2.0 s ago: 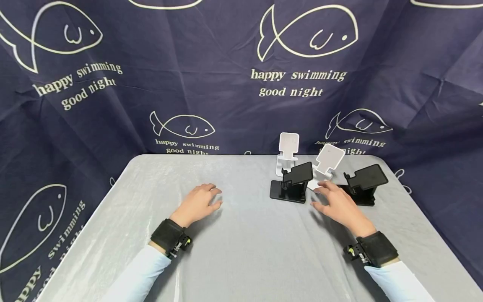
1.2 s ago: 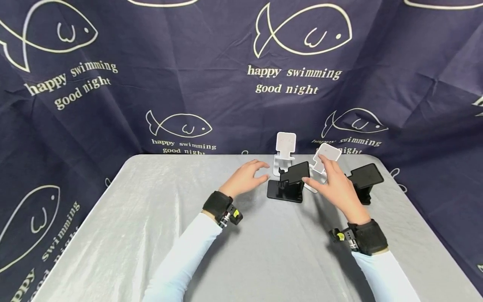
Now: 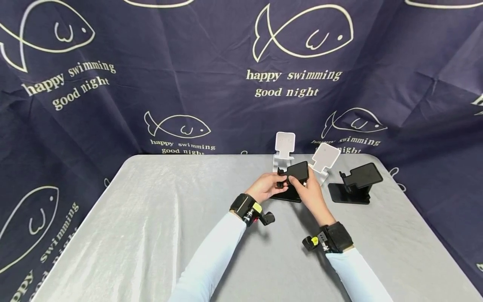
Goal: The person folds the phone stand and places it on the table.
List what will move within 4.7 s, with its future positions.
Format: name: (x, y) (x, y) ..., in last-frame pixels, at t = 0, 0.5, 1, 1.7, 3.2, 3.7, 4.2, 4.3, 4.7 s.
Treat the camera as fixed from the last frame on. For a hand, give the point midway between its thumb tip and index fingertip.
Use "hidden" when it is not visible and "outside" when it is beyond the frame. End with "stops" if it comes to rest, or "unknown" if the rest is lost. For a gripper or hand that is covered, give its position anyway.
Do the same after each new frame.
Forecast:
black folding phone stand: (290, 183) (286, 184) (277, 191) (268, 188) (259, 184) stops
left hand: (285, 178) (281, 183) (276, 189) (267, 187) (255, 175) (254, 176) stops
right hand: (295, 172) (289, 173) (274, 172) (262, 166) (256, 158) (255, 157) (254, 154) (249, 160) (245, 170)

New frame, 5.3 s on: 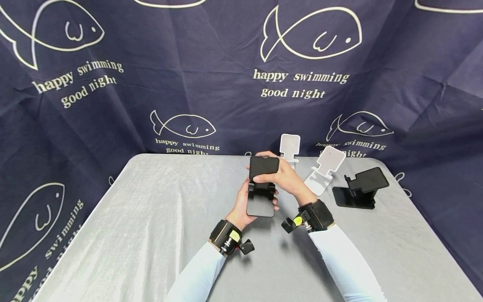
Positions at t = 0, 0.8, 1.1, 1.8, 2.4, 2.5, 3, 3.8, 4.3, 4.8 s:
black folding phone stand: (262, 186) (262, 187) (262, 187) (262, 188) (260, 191) (260, 192) (256, 195) (253, 189) stops
left hand: (260, 180) (259, 179) (259, 179) (260, 179) (258, 179) (258, 179) (251, 179) (247, 175) stops
right hand: (252, 169) (251, 167) (257, 160) (251, 153) (252, 172) (253, 173) (251, 183) (240, 203) (239, 205) (251, 179)

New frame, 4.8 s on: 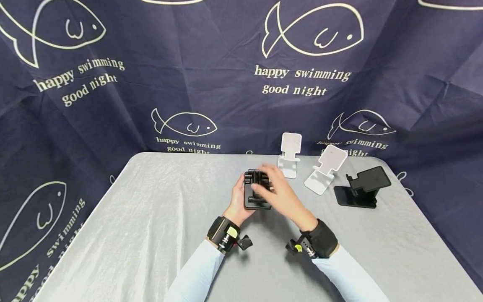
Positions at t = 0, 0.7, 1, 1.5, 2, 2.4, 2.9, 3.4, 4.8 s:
black folding phone stand: (256, 190) (259, 190) (265, 187) (270, 185) (288, 183) (303, 188) (312, 199) (314, 203) (314, 208)
left hand: (250, 175) (248, 175) (252, 175) (258, 185) (274, 183) (292, 188) (305, 201) (303, 205) (302, 208)
right hand: (252, 179) (265, 181) (269, 181) (273, 178) (291, 177) (307, 181) (319, 193) (319, 198) (319, 204)

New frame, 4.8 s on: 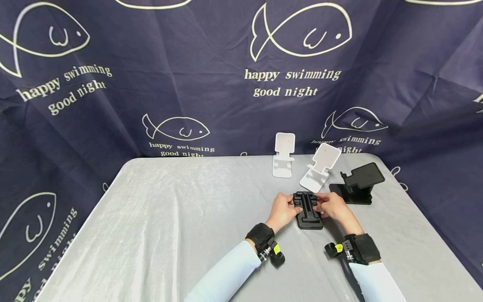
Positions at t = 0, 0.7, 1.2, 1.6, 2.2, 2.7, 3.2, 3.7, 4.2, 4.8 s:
white folding phone stand: (284, 155) (284, 155) (284, 155) (284, 155) (284, 155) (282, 159) (275, 158) (269, 162) (265, 169) (265, 169)
left hand: (298, 208) (296, 205) (270, 149) (272, 149) (276, 150) (275, 152) (269, 151) (262, 156) (257, 164) (256, 164)
right hand: (315, 203) (316, 200) (305, 152) (292, 144) (289, 145) (287, 150) (280, 147) (275, 149) (271, 157) (271, 157)

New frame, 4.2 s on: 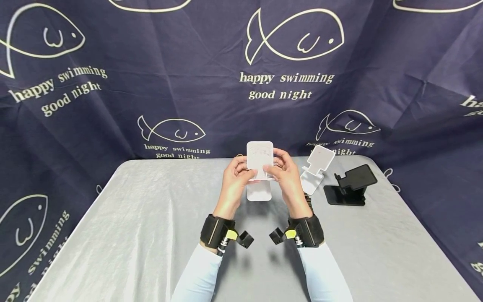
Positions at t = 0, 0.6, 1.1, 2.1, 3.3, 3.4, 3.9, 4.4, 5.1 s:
left hand: (252, 166) (251, 166) (217, 159) (248, 165) stops
right hand: (265, 159) (265, 159) (265, 160) (263, 159) (258, 148) (251, 154) (247, 163) stops

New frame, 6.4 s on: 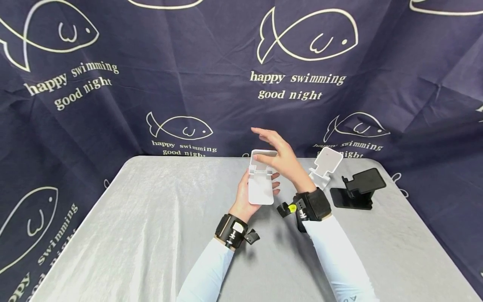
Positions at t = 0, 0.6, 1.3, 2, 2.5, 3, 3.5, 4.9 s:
left hand: (258, 168) (256, 169) (252, 170) (251, 168) (252, 170) (251, 170) (252, 170) (259, 182)
right hand: (251, 144) (248, 158) (251, 165) (244, 183) (247, 195) (246, 201) (248, 197) (272, 179)

